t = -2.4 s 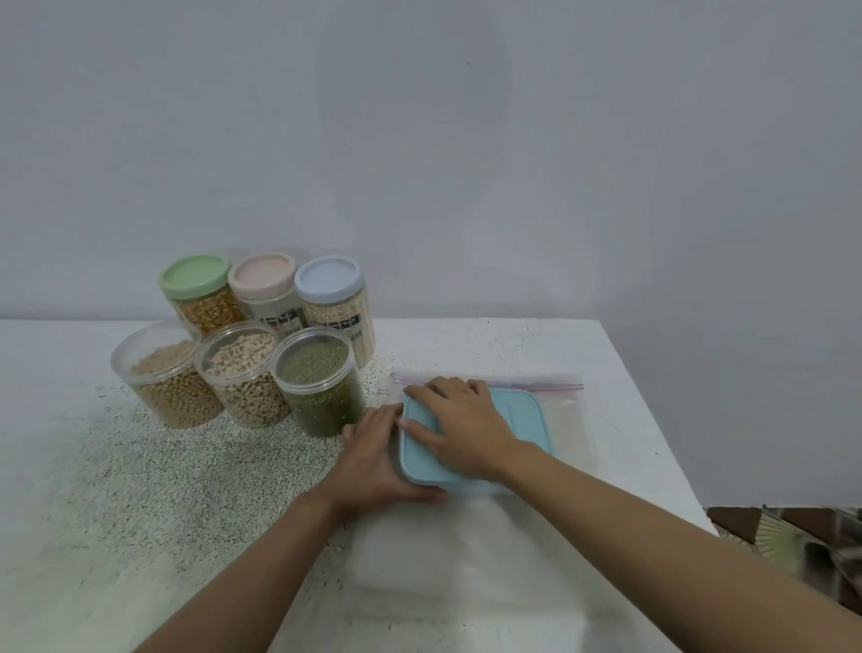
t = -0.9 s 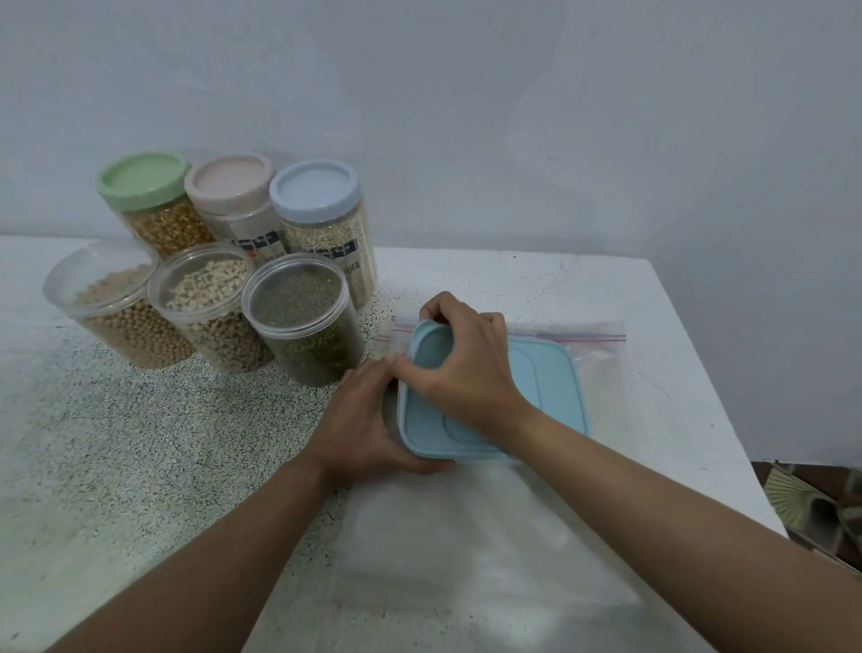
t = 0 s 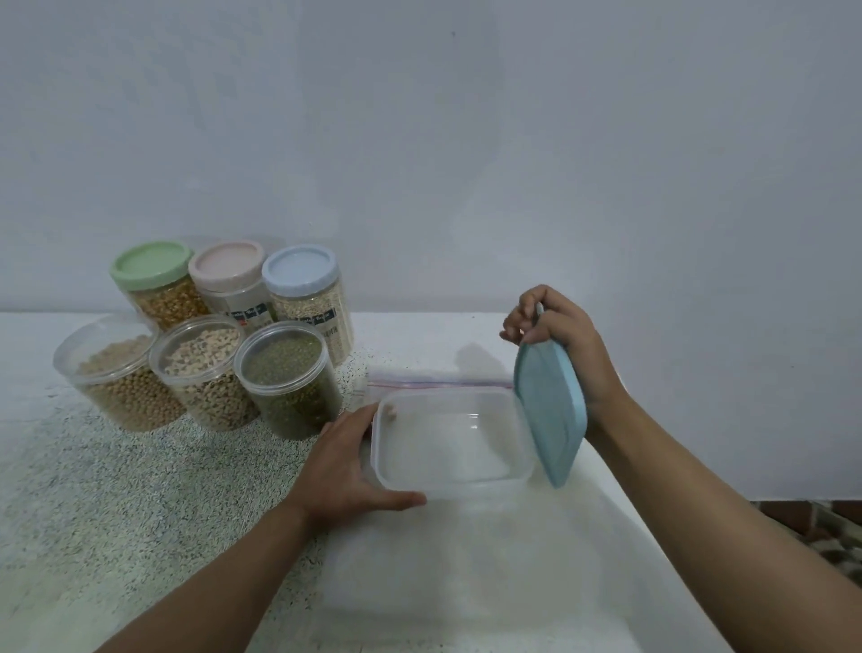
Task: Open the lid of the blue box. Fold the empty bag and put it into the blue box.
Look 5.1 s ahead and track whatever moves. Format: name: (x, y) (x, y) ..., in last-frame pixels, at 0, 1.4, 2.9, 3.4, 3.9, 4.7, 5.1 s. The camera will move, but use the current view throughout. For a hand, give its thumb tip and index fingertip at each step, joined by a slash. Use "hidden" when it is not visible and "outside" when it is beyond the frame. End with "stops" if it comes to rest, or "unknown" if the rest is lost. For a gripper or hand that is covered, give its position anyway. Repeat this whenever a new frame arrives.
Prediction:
light blue plastic lid: (551, 409) (394, 454) (198, 511) stops
clear plastic box: (453, 442) (334, 446) (198, 502) (185, 502) stops
clear zip bags: (474, 518) (474, 518) (474, 518) (474, 518) (474, 518) (469, 504) (469, 497)
left hand: (423, 499)/(395, 404) (234, 439)/(267, 416) (126, 438)/(132, 421) (334, 440)/(343, 430) (396, 405)/(380, 370) (399, 410)/(404, 379) (403, 395)/(407, 376)
right hand: (524, 341)/(529, 323) (450, 418)/(435, 406) (269, 422)/(271, 427) (426, 417)/(416, 425) (499, 402)/(496, 376) (504, 410)/(491, 400) (501, 405)/(494, 388)

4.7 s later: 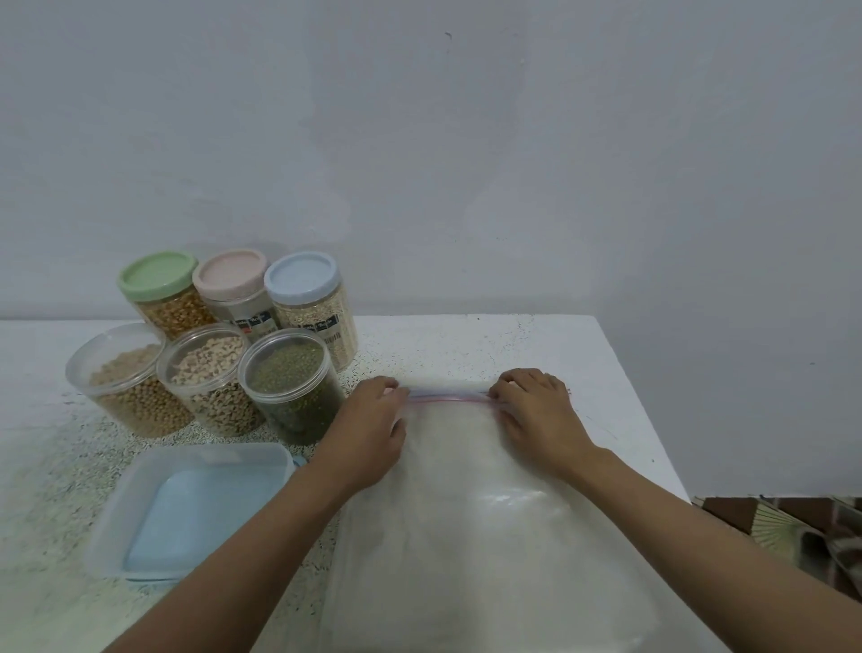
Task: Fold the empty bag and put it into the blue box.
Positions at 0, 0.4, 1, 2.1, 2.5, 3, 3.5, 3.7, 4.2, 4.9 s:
clear zip bags: (471, 512) (472, 504) (474, 514) (486, 525) (493, 515) (475, 506) stops
left hand: (402, 416)/(407, 384) (406, 400)/(411, 381) (390, 411)/(402, 392) (404, 407)/(405, 393) (395, 394)/(406, 393) (443, 421)/(441, 401) (447, 439)/(438, 404) (423, 437)/(419, 431) (461, 472)/(429, 429) (479, 582)/(453, 478)
right hand: (508, 414)/(495, 404) (505, 409)/(498, 392) (489, 407)/(500, 414) (501, 419)/(507, 407) (517, 401)/(513, 387) (524, 440)/(517, 411) (500, 451)/(521, 400) (516, 450)/(530, 427) (490, 490)/(511, 434) (493, 528)/(511, 470)

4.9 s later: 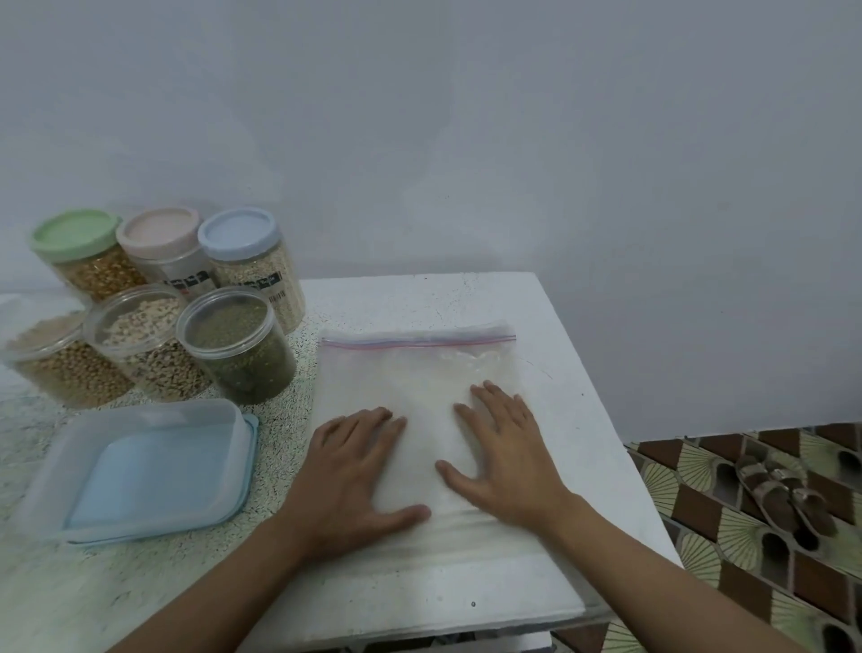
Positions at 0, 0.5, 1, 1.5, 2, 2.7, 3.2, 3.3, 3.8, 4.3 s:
clear zip bags: (420, 442) (420, 442) (420, 442) (420, 442) (424, 446) (421, 428) (419, 431) (421, 443) (429, 459) (427, 463)
left hand: (427, 505)/(402, 421) (418, 539)/(395, 414) (388, 384)/(388, 375) (401, 346)/(400, 336) (406, 354)/(394, 342) (405, 325)/(401, 324) (410, 334)/(411, 336) (407, 362)/(412, 364) (428, 515)/(432, 467) (432, 478)/(424, 436)
right hand: (440, 460)/(457, 410) (445, 525)/(458, 414) (465, 422)/(465, 415) (459, 394)/(465, 351) (485, 388)/(485, 379) (491, 407)/(492, 381) (498, 400)/(526, 396) (527, 395)/(536, 396) (555, 415)/(506, 401) (457, 421)/(448, 408)

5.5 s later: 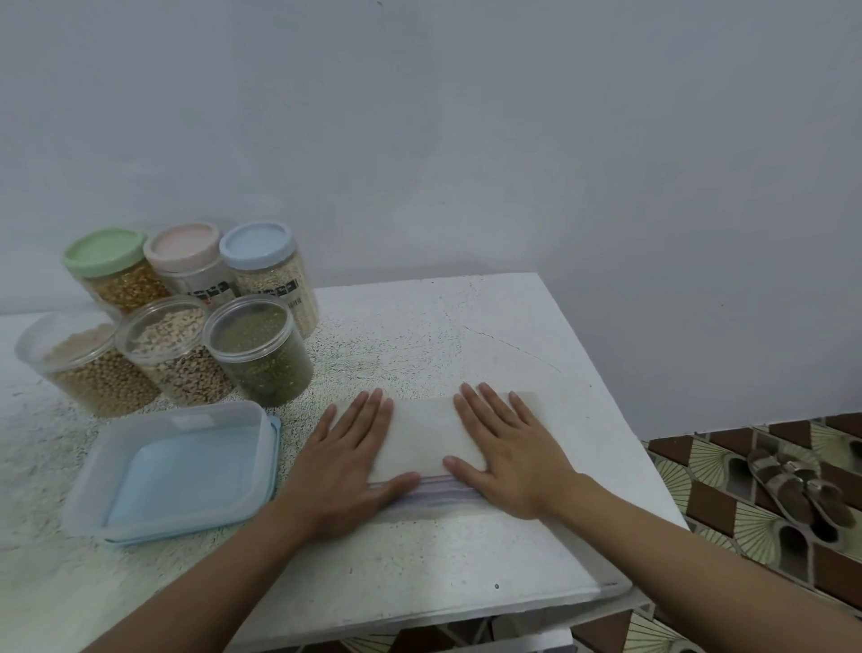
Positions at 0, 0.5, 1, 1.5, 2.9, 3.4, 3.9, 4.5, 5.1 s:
clear zip bags: (427, 452) (440, 457) (444, 458) (436, 452) (440, 401) (444, 409) (442, 381) (441, 372) (436, 370)
left hand: (414, 471)/(388, 393) (418, 474)/(387, 393) (446, 434)/(436, 394) (439, 419)/(426, 407) (385, 432)/(408, 429) (395, 461)/(412, 423) (395, 431)/(402, 432) (399, 393)/(392, 427) (391, 380)/(381, 398)
right hand: (451, 456)/(462, 389) (482, 463)/(508, 384) (485, 465)/(517, 382) (497, 414)/(541, 349) (474, 432)/(464, 402) (506, 451)/(471, 428) (483, 438)/(482, 440) (457, 431)/(477, 418) (463, 385)/(492, 396)

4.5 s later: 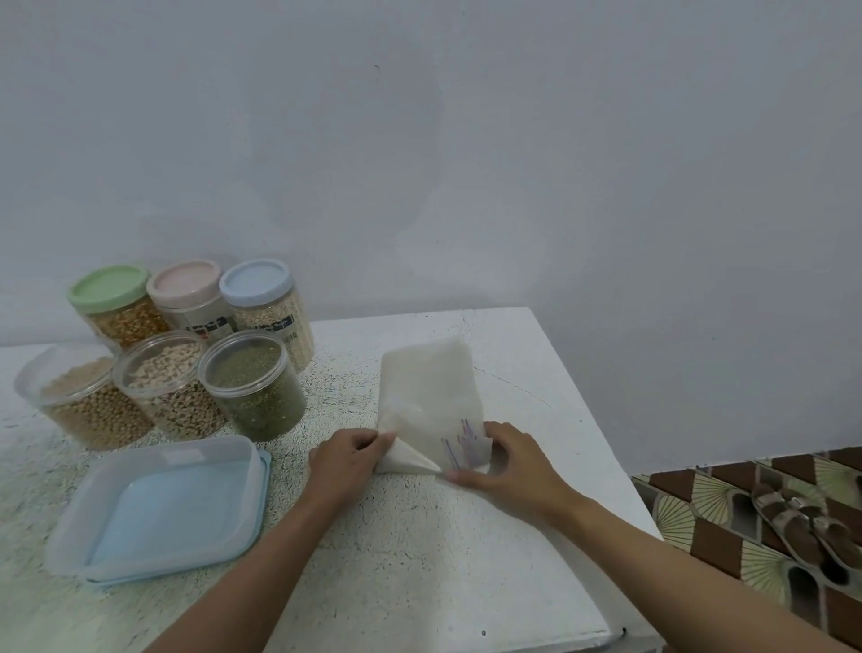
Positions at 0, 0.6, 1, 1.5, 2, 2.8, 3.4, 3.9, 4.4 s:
clear zip bags: (431, 408) (427, 406) (428, 404) (429, 398) (428, 392) (427, 393) (429, 396) (433, 388) (429, 394)
left hand: (390, 428)/(382, 462) (383, 414)/(372, 433) (388, 422)/(382, 407) (422, 436)/(427, 401) (419, 434)/(416, 388) (409, 426)/(420, 400) (374, 419)/(400, 400) (388, 417)/(403, 406) (389, 402)/(388, 417)
right hand: (446, 468)/(466, 454) (454, 420)/(482, 432) (452, 421)/(468, 398) (445, 424)/(473, 393) (441, 439)/(425, 410) (439, 433)/(434, 402) (473, 434)/(456, 397) (463, 422)/(459, 407) (466, 403)/(474, 412)

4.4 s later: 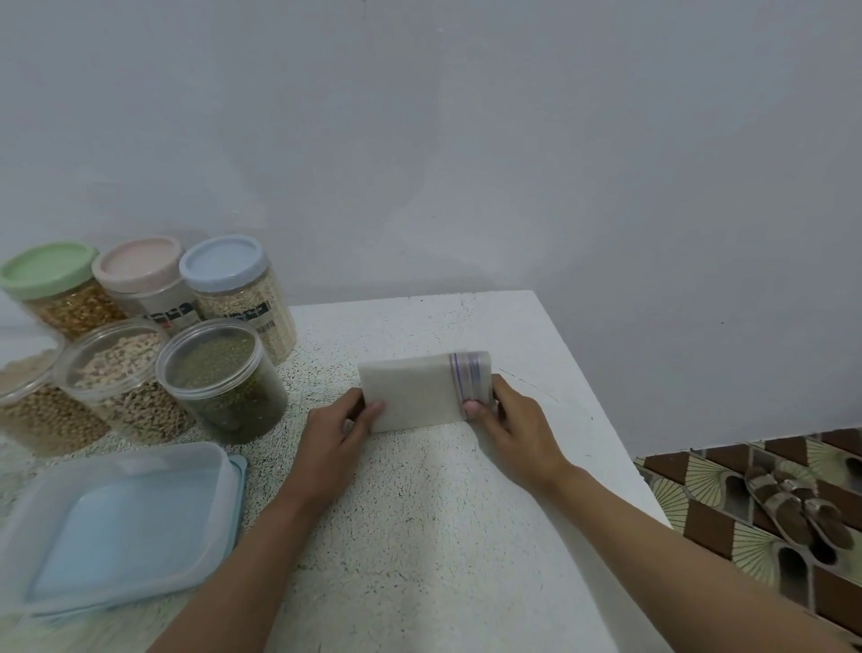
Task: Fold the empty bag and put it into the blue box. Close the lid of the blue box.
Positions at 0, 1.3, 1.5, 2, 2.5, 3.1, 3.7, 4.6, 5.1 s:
clear zip bags: (426, 390) (425, 402) (429, 401) (425, 399) (424, 395) (402, 377) (155, 406) (105, 521) (127, 522)
left hand: (380, 401)/(380, 417) (406, 422)/(417, 386) (409, 411)/(411, 370) (397, 385)/(383, 372) (413, 394)/(380, 396) (381, 388)/(371, 344) (59, 380)/(101, 356) (63, 490)/(73, 459) (78, 504)/(115, 466)
right hand: (467, 400)/(475, 410) (453, 421)/(432, 378) (459, 414)/(452, 363) (460, 405)/(457, 362) (463, 404)/(465, 358) (441, 345)/(436, 328) (219, 381)/(239, 340) (151, 502)/(174, 455) (158, 503)/(187, 462)

